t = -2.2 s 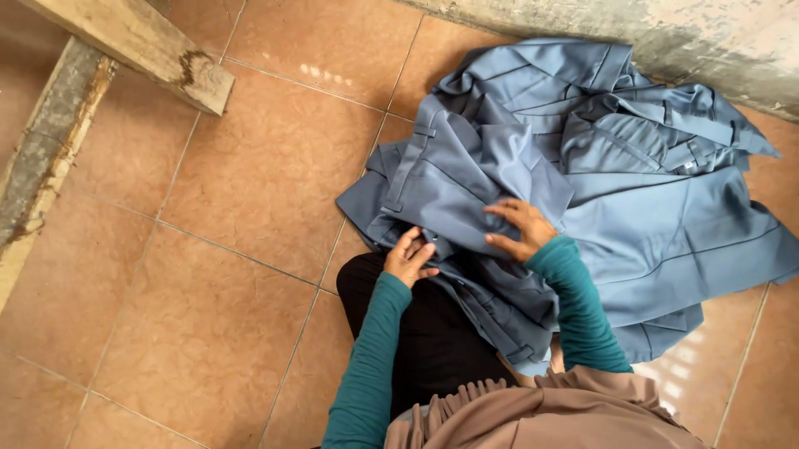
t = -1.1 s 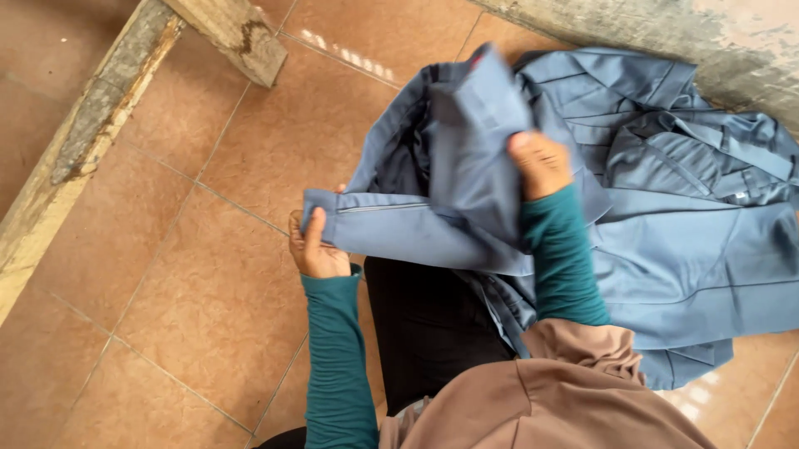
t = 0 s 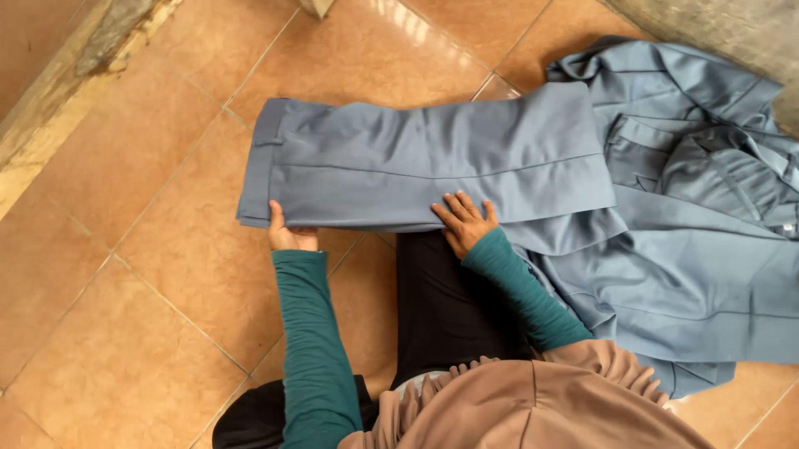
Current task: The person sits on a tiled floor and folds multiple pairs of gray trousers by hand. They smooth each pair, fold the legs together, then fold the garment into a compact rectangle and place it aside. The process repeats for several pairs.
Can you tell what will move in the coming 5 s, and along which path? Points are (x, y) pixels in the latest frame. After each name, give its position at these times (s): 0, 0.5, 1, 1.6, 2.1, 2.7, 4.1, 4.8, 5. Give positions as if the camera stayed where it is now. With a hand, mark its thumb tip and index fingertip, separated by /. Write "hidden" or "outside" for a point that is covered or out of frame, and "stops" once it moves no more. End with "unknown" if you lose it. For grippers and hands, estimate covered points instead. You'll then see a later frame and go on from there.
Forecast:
gray-blue trousers: (431, 165) (368, 197) (285, 260) (275, 276) (233, 325) (231, 316) (239, 309) (257, 280) (252, 283)
left hand: (268, 192)/(287, 190) (201, 286)/(223, 277) (165, 411)/(180, 407) (246, 317)/(266, 310) (198, 392)/(185, 432) (291, 343)/(270, 321) (284, 341)/(275, 330) (289, 318)/(284, 321) (289, 318)/(280, 314)
right hand: (443, 232)/(433, 206) (361, 251)/(344, 240) (334, 296)/(313, 291) (333, 296)/(307, 288) (327, 313)/(317, 310) (314, 180)/(301, 186) (339, 212)/(335, 187) (379, 182)/(380, 162) (383, 198)/(386, 178)

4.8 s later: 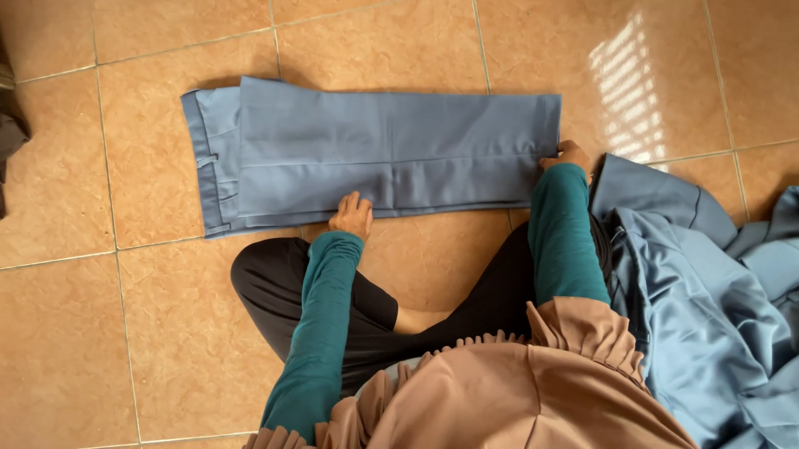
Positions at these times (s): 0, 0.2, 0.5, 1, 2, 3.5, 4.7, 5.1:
gray-blue trousers: (375, 155) (374, 154) (375, 153) (380, 152) (380, 163) (369, 148) (358, 151) (355, 153)
left hand: (370, 208)/(366, 207) (371, 208)/(369, 199) (372, 201)/(367, 201) (379, 213)/(375, 212) (400, 145)/(392, 123) (428, 195)/(416, 174) (393, 175)/(379, 166) (422, 168)/(419, 146)
right hand: (544, 163)/(558, 147) (545, 178)/(561, 164) (562, 183)/(578, 172) (572, 191)/(587, 182) (525, 122)/(543, 106) (545, 157)/(566, 151) (448, 150)/(452, 137) (417, 161)/(422, 140)

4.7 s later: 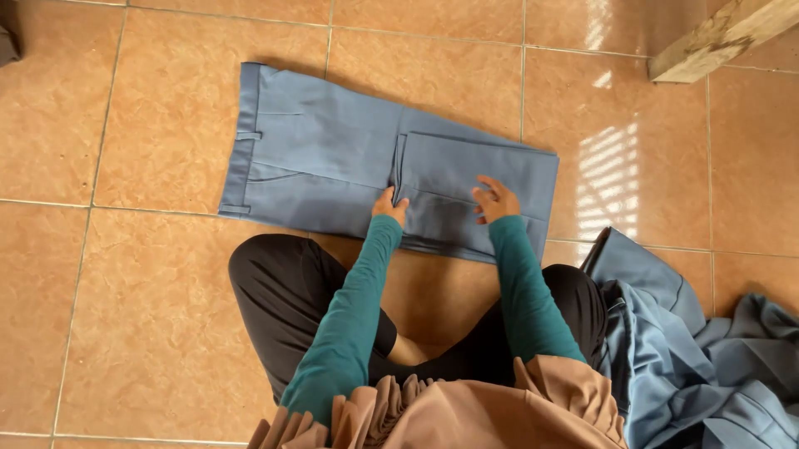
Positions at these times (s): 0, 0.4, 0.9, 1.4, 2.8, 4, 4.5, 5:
gray-blue trousers: (381, 168) (380, 170) (378, 167) (386, 173) (421, 191) (437, 195) (420, 196) (423, 196)
left hand: (406, 199)/(393, 187) (441, 201)/(442, 178) (464, 172)/(462, 147) (423, 207)/(411, 180) (475, 293)/(475, 294) (410, 221)/(407, 195) (398, 218)/(393, 194) (399, 219)/(397, 192)
right hand: (473, 190)/(478, 179) (440, 192)/(447, 174) (475, 174)/(486, 153) (549, 188)/(575, 170) (445, 240)/(453, 209) (408, 224)/(409, 201) (495, 193)/(512, 174) (482, 151)/(490, 128)

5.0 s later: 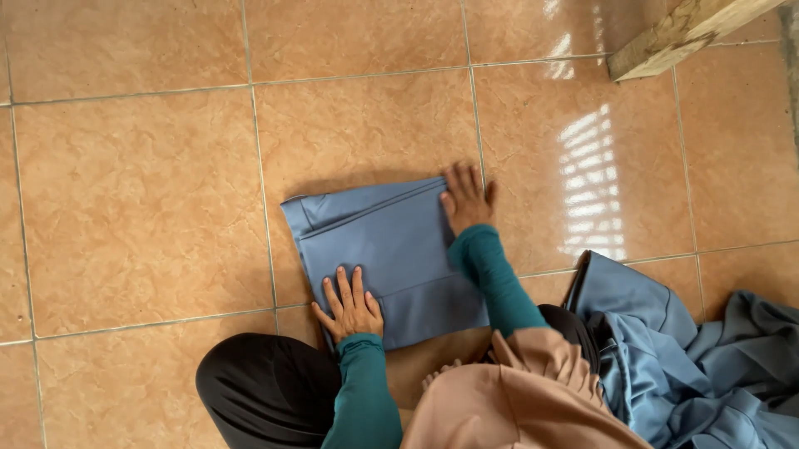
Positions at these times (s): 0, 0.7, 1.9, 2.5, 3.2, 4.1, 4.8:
gray-blue trousers: (387, 262) (388, 264) (393, 271) (351, 290) (384, 255) (391, 252) (397, 246)
left hand: (365, 295)/(357, 268) (364, 294)/(355, 270) (358, 299)/(310, 290) (405, 311)/(330, 270) (426, 327)/(417, 296) (322, 247)/(299, 228) (346, 258)/(337, 233)
right hand: (443, 195)/(447, 168) (455, 222)/(475, 197) (433, 348)/(445, 289) (419, 326)/(435, 285) (452, 225)/(462, 221) (424, 251)/(432, 225) (431, 240)/(436, 215)

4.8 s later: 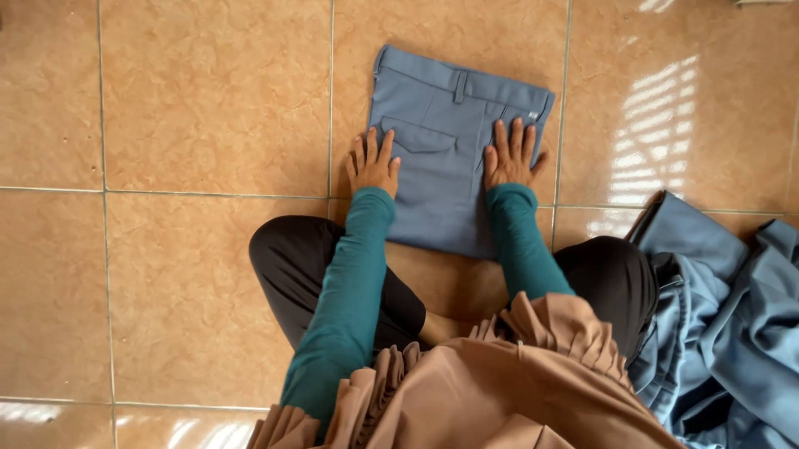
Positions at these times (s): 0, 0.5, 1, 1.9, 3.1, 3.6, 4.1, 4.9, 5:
gray-blue trousers: (452, 152) (474, 141) (470, 144) (452, 165) (105, 316) (119, 309) (122, 293) (148, 293) (148, 293)
left hand: (397, 159)/(391, 132) (386, 204)/(378, 197) (376, 200)/(377, 196) (459, 223)/(445, 231) (165, 346)/(142, 345) (227, 255)/(190, 246) (235, 237)/(205, 222) (283, 170)/(271, 156) (286, 172)/(274, 161)
right hand: (489, 149)/(500, 124) (553, 178)/(550, 170) (525, 223)/(536, 217) (501, 232)/(505, 234) (251, 182)/(245, 144) (268, 204)/(255, 190) (252, 238)/(242, 212) (330, 170)/(335, 140) (338, 169)/(345, 140)

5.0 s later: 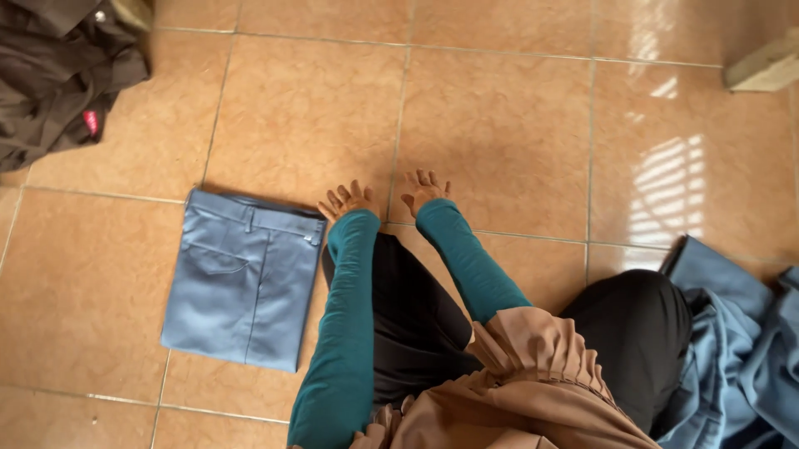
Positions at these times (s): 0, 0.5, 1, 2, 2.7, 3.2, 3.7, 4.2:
left hand: (364, 188)/(352, 180) (515, 183)/(498, 174) (681, 239)/(660, 221) outside (733, 351)/(744, 348) outside (756, 287)/(700, 269) (662, 195)/(669, 200)
right hand: (401, 193)/(408, 171) (535, 195)/(549, 175) (684, 250)/(705, 237) (785, 403)/outside (763, 419)/(750, 432) (785, 352)/outside outside (655, 240)/(654, 233)

